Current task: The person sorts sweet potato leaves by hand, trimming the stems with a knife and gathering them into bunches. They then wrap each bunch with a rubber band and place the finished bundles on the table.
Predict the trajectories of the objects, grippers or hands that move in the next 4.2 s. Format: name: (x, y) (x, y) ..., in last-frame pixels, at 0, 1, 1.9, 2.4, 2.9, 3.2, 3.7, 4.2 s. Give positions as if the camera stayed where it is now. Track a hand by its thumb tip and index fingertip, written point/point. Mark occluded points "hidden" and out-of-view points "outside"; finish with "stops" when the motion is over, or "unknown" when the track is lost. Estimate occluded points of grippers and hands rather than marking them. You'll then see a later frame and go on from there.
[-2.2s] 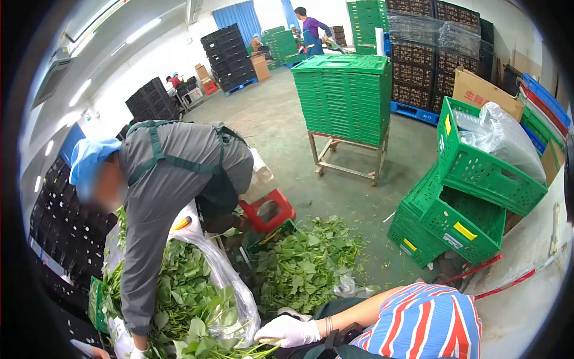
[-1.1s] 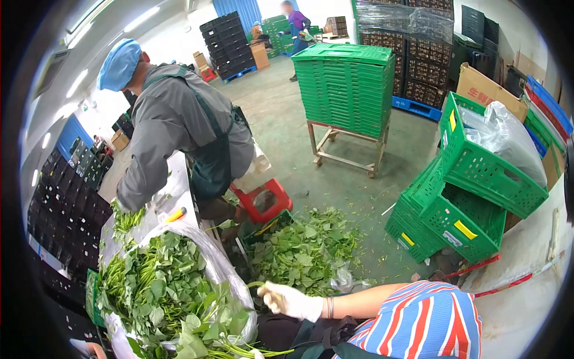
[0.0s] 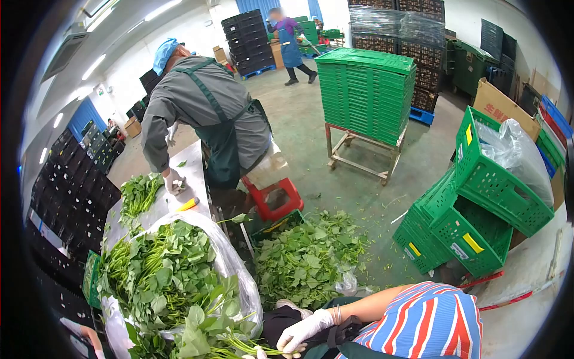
bunch of sweet potato leaves: (215, 336) (213, 337) (211, 342) (209, 354) outside outside outside outside
sweet potato leaf sprig: hidden hidden hidden hidden (210, 261) (198, 277) (185, 326) hidden
left hand: (258, 350)/(255, 349) (263, 349)/(260, 350) (257, 350)/(256, 354) (254, 348)/(253, 352) outside outside outside/(245, 355) outside
right hand: (285, 355)/(295, 356) (278, 355)/outside (278, 356)/outside (275, 354)/(277, 348) (264, 313)/(265, 321) (263, 317)/(266, 325) (255, 346)/(267, 356) outside

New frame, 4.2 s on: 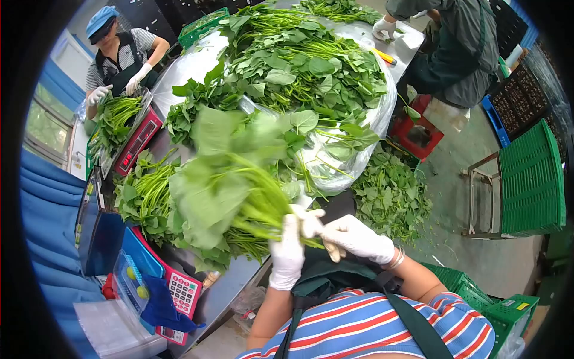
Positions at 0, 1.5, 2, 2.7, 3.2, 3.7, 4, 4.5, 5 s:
bunch of sweet potato leaves: (238, 197) (188, 217) (207, 207) (214, 210) (229, 200) (247, 187) (245, 181) (243, 186) (242, 184)
sweet potato leaf sprig: hidden (308, 130) (328, 104) (273, 162) (297, 159) (318, 152) (327, 147) (378, 137) (398, 128)
left hand: (289, 215)/(303, 214) (222, 225)/(235, 223) (266, 204)/(261, 212) (293, 214)/(273, 220) (304, 214)/(284, 220) (315, 217)/(294, 216) (319, 215)/(309, 204) (308, 214)/(310, 212) (303, 211)/(308, 213)
right hand: (321, 232)/(332, 252) (357, 141)/(352, 141) (358, 157)/(349, 152) (329, 206)/(326, 204) (316, 227)/(313, 215) (322, 230)/(320, 223) (327, 228)/(321, 220) (358, 199)/(353, 199) (385, 178)/(378, 180)

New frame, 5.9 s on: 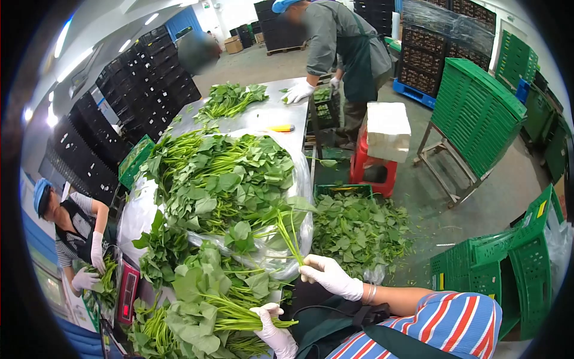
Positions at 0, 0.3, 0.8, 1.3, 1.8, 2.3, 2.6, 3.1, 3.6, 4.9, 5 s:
bunch of sweet potato leaves: (217, 310) (210, 314) (209, 313) (209, 307) (214, 307) (215, 304) (220, 298) (218, 294) (216, 297) (212, 303) (210, 305)
sweet potato leaf sprig: (287, 229) (287, 233) (271, 239) (272, 243) (268, 206) (239, 186) (241, 258) (222, 191) (232, 230) hidden hidden
left hand: (262, 308)/(268, 309) (259, 307)/(274, 307) (256, 310)/(269, 305) (258, 308)/(272, 305) (274, 317)/(274, 306) (279, 318)/(276, 307) (278, 316)/(277, 304) (266, 308)/(280, 304) (271, 314)/(277, 306) (254, 320)/(252, 310) (237, 324)/(242, 316)
right hand: (302, 269)/(301, 273) (301, 269)/(301, 272) (292, 278)/(295, 280) (294, 280)/(294, 283) (289, 244)/(287, 249) (276, 248)/(275, 255) (284, 297)/(287, 302) (254, 242)/(255, 248) (268, 276)/(268, 275) (276, 299)/(273, 296) (289, 272)/(285, 269)

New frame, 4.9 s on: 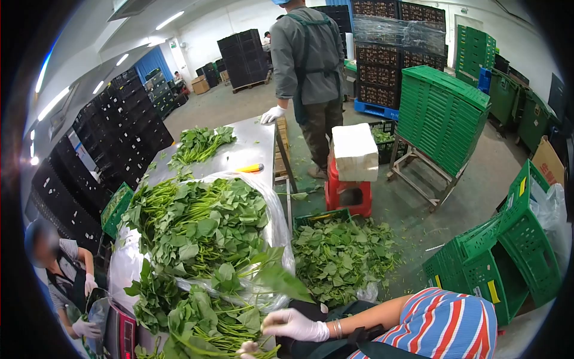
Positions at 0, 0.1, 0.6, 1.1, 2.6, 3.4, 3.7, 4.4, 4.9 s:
bunch of sweet potato leaves: (208, 341) (206, 343) (205, 342) (209, 333) (214, 352) outside outside outside outside
sweet potato leaf sprig: hidden hidden hidden hidden hidden hidden hidden (199, 324) (221, 292)
left hand: (251, 353)/(247, 344) (235, 358)/(238, 350) (267, 355)/(247, 343) (262, 340)/(266, 339) (268, 341)/(264, 335) outside outside outside (263, 356)/(258, 350)
right hand: (267, 331)/(265, 329) (275, 304)/(271, 302) (317, 112)/(314, 109) (311, 238)/(305, 236) (256, 343)/(251, 337) (231, 343)/(233, 335) (228, 346)/(230, 335) (225, 339)/(226, 337) (236, 317)/(239, 314)

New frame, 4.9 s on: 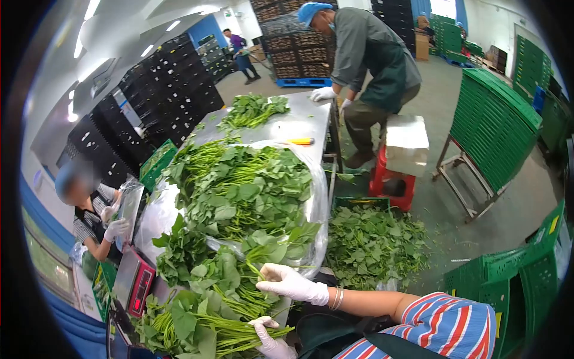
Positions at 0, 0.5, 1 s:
sweet potato leaf sprig: (249, 258) (234, 242) (218, 285)
left hand: (272, 328)/(270, 321) (259, 325)/(264, 321) (250, 325)/(250, 313)
right hand: (258, 286)/(261, 283) (274, 293)/(265, 292) (270, 329)/(272, 320)

